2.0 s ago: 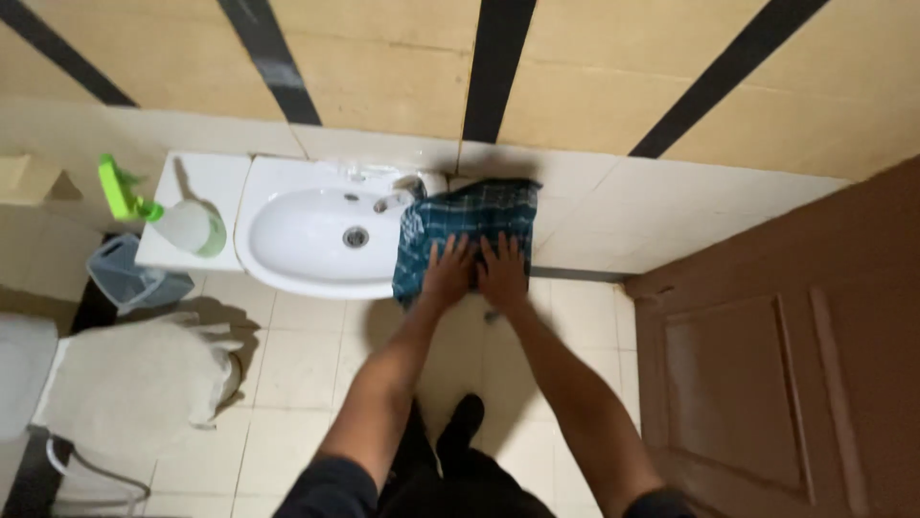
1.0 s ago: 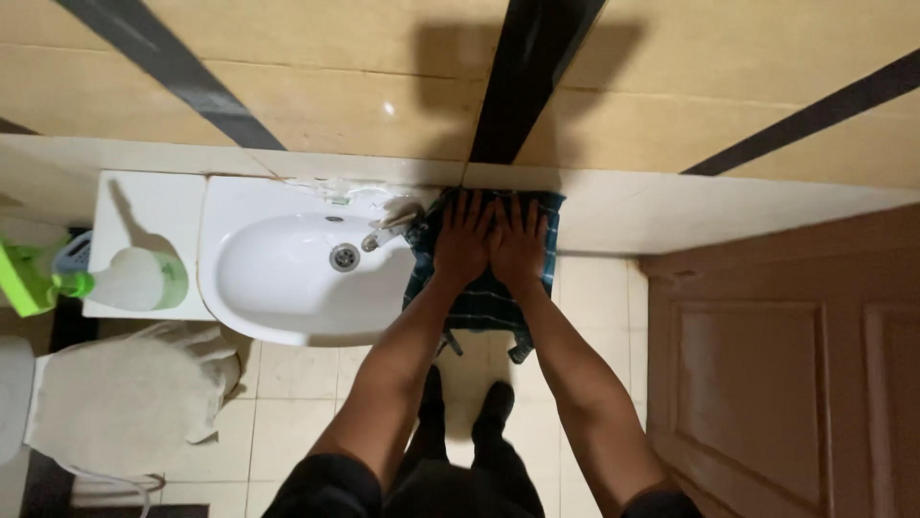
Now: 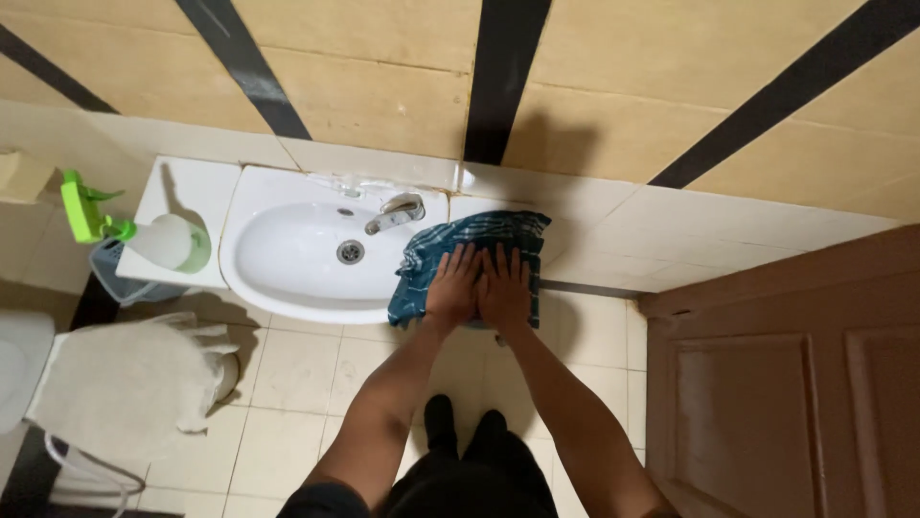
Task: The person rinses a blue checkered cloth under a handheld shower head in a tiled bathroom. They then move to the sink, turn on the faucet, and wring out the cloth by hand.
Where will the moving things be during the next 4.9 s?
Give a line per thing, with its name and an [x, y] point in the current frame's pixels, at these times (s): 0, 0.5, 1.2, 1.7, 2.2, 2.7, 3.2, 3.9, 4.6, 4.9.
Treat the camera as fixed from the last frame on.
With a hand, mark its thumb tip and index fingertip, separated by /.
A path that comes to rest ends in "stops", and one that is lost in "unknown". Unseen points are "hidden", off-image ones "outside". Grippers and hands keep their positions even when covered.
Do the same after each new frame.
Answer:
blue checkered cloth: [471, 270] [477, 255] [471, 265] [470, 266] [472, 247] [475, 244] [471, 245] [478, 237] [477, 258] [479, 256]
left hand: [482, 279]/[479, 250] [491, 228]/[489, 202] [481, 281]/[477, 253] [485, 261]/[482, 234] [491, 221]/[490, 196] [488, 249]/[488, 224] [486, 254]/[485, 226] [497, 213]/[495, 190] [492, 275]/[488, 249] [495, 259]/[493, 234]
right hand: [481, 274]/[484, 247] [494, 224]/[498, 200] [483, 277]/[486, 251] [485, 260]/[490, 231] [492, 218]/[498, 193] [491, 245]/[497, 219] [487, 250]/[492, 223] [498, 209]/[503, 185] [492, 274]/[497, 247] [496, 256]/[501, 231]

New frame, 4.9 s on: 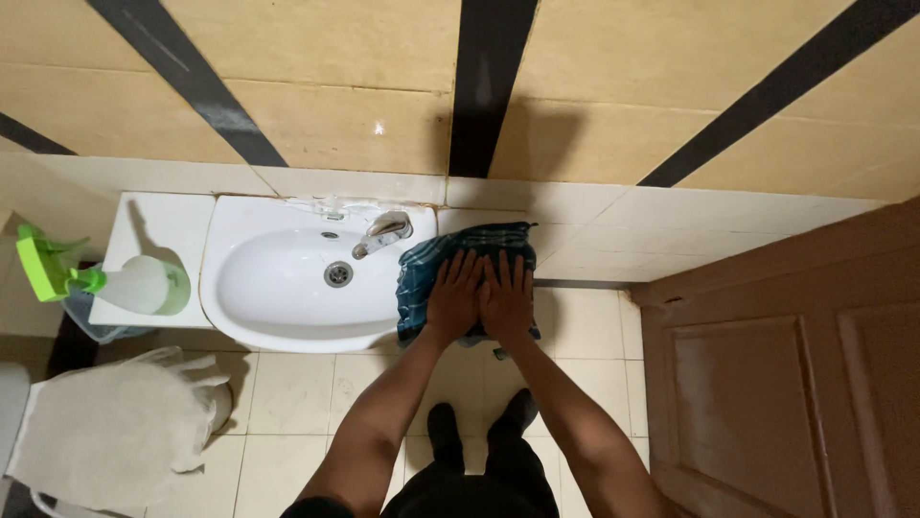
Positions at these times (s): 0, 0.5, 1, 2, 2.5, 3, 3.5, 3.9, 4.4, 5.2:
blue checkered cloth: [467, 283] [467, 275] [465, 278] [469, 280] [465, 272] [471, 262] [473, 255] [478, 255] [480, 267] [479, 257]
left hand: [484, 286]/[480, 259] [484, 248]/[478, 222] [484, 275]/[478, 249] [486, 251]/[480, 227] [484, 256]/[480, 230] [492, 274]/[487, 247] [493, 237]/[488, 213] [498, 226]/[491, 201] [497, 278]/[492, 252] [495, 233]/[487, 208]
right hand: [486, 282]/[488, 256] [484, 246]/[487, 218] [484, 274]/[487, 247] [485, 248]/[489, 222] [485, 255]/[490, 228] [491, 273]/[496, 246] [495, 234]/[498, 208] [497, 223]/[500, 197] [499, 277]/[502, 249] [495, 228]/[497, 201]

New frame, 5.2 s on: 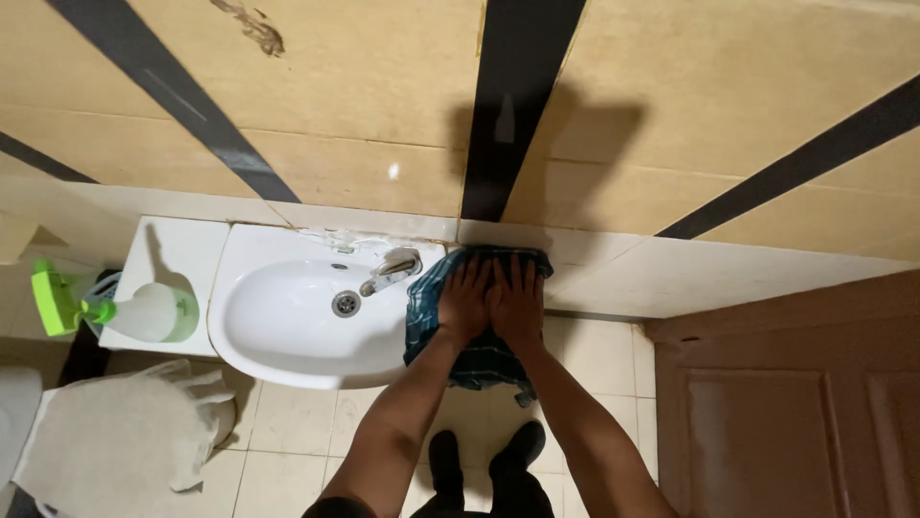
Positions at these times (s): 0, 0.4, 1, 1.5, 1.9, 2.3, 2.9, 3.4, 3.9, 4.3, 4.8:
blue checkered cloth: [476, 317] [474, 311] [472, 333] [471, 329] [472, 325] [473, 332] [470, 338] [476, 323] [473, 333] [474, 338] [472, 327]
left hand: [494, 291]/[488, 264] [494, 285]/[485, 257] [488, 349]/[479, 317] [490, 312]/[483, 282] [491, 301]/[484, 271] [493, 330]/[484, 297] [492, 347]/[486, 317] [493, 298]/[487, 271] [493, 320]/[486, 290] [494, 354]/[489, 322] [491, 308]/[486, 280]
right hand: [494, 288]/[498, 260] [494, 284]/[498, 257] [488, 348]/[491, 319] [492, 310]/[496, 282] [490, 295]/[494, 267] [491, 329]/[497, 299] [493, 345]/[497, 315] [494, 299]/[498, 270] [493, 321]/[499, 291] [494, 351]/[501, 322] [491, 306]/[497, 277]

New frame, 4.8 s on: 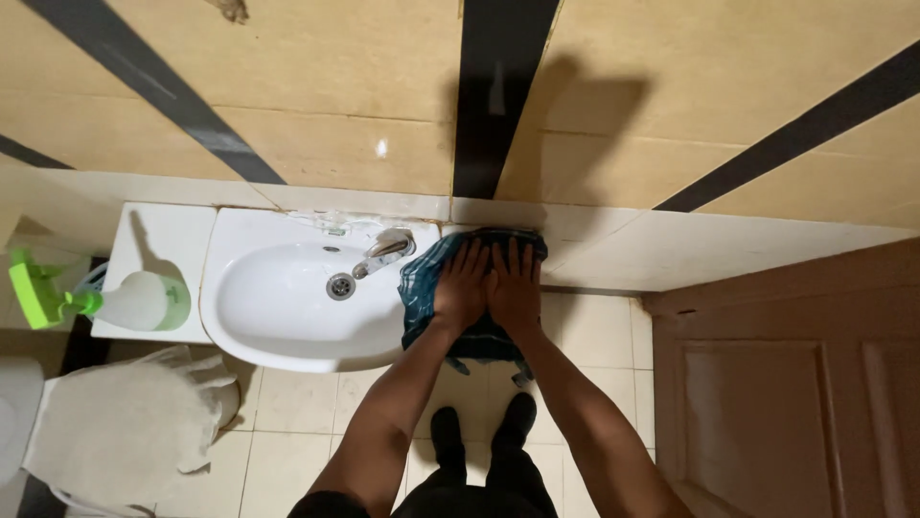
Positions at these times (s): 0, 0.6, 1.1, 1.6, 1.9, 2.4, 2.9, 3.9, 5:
blue checkered cloth: [471, 295] [466, 311] [472, 295] [478, 281] [481, 276] [482, 277] [483, 293] stops
left hand: [490, 276]/[484, 249] [487, 289]/[481, 259] [492, 309]/[484, 279] [498, 268]/[493, 240] [501, 245]/[494, 218] [503, 270]/[496, 242] [506, 302]/[500, 272] [505, 273]/[499, 245] [510, 268]/[501, 241]
right hand: [490, 274]/[496, 244] [488, 290]/[493, 259] [491, 309]/[497, 279] [500, 265]/[504, 237] [502, 242]/[506, 212] [502, 270]/[509, 241] [506, 301]/[511, 271] [506, 277]/[513, 248] [508, 267]/[513, 238]

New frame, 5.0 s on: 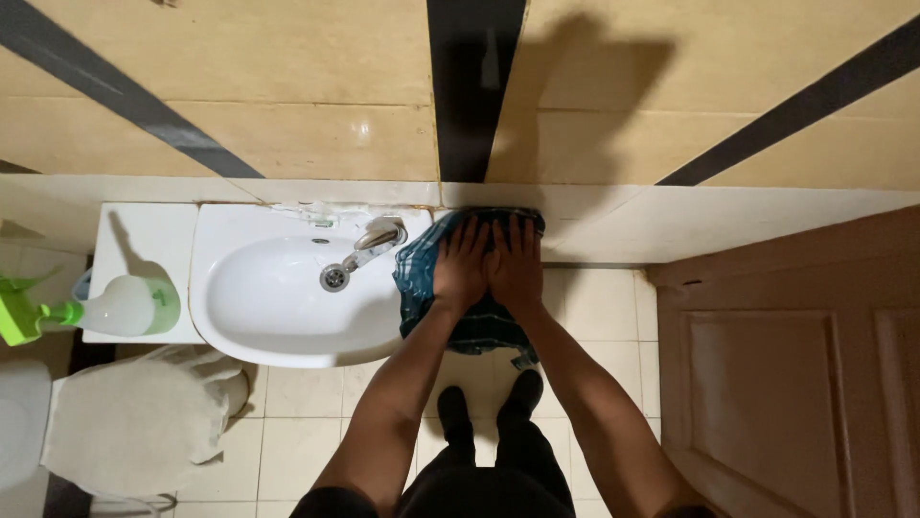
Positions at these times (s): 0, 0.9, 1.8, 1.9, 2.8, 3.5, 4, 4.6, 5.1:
blue checkered cloth: [469, 282] [468, 295] [467, 280] [467, 281] [469, 297] [457, 285] [474, 301] [472, 296] [462, 283]
left hand: [495, 254]/[486, 224] [493, 304]/[486, 273] [491, 251]/[484, 219] [491, 247]/[484, 215] [477, 290]/[463, 261] [450, 249]/[429, 227] [479, 288]/[455, 265] [476, 286]/[455, 262] [460, 252]/[440, 229]
right hand: [493, 253]/[497, 221] [494, 306]/[499, 274] [490, 248]/[496, 218] [490, 243]/[495, 212] [474, 290]/[467, 261] [450, 248]/[435, 223] [479, 286]/[464, 258] [476, 282]/[463, 252] [458, 248]/[445, 221]

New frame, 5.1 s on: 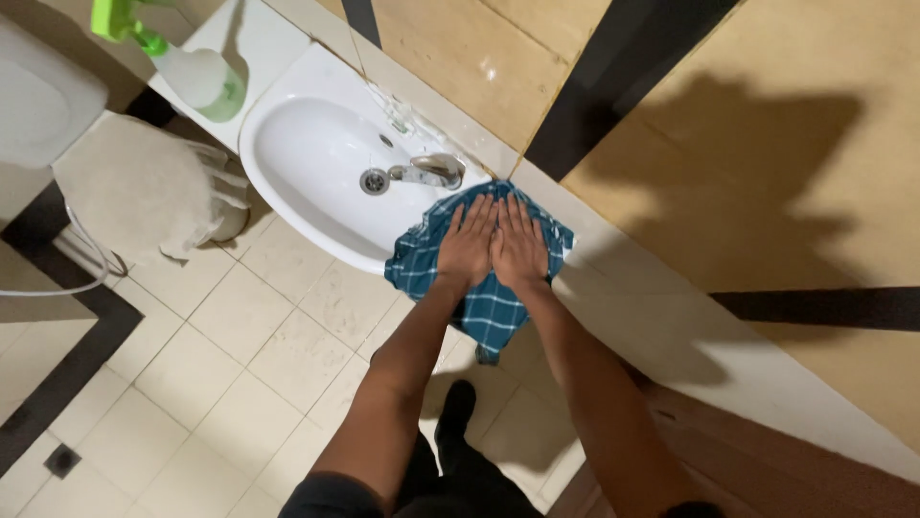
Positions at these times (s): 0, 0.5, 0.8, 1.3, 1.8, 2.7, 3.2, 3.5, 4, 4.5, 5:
blue checkered cloth: [477, 262] [484, 278] [480, 290] [479, 277] [479, 271] [477, 292] [472, 269] [475, 276] [473, 287] [471, 282] [472, 273]
left hand: [496, 233]/[493, 202] [495, 268]/[491, 234] [491, 295]/[486, 261] [494, 265]/[490, 232] [499, 238]/[491, 204] [484, 287]/[472, 252] [477, 243]/[460, 208] [474, 237]/[458, 207] [476, 281]/[453, 246] [479, 274]/[453, 238] [480, 244]/[455, 211]
right hand: [496, 230]/[502, 199] [498, 267]/[505, 234] [493, 293]/[499, 261] [494, 262]/[500, 229] [498, 237]/[502, 207] [485, 285]/[488, 252] [478, 242]/[480, 212] [475, 238]/[482, 204] [477, 280]/[480, 247] [478, 273]/[481, 242] [479, 243]/[482, 213]

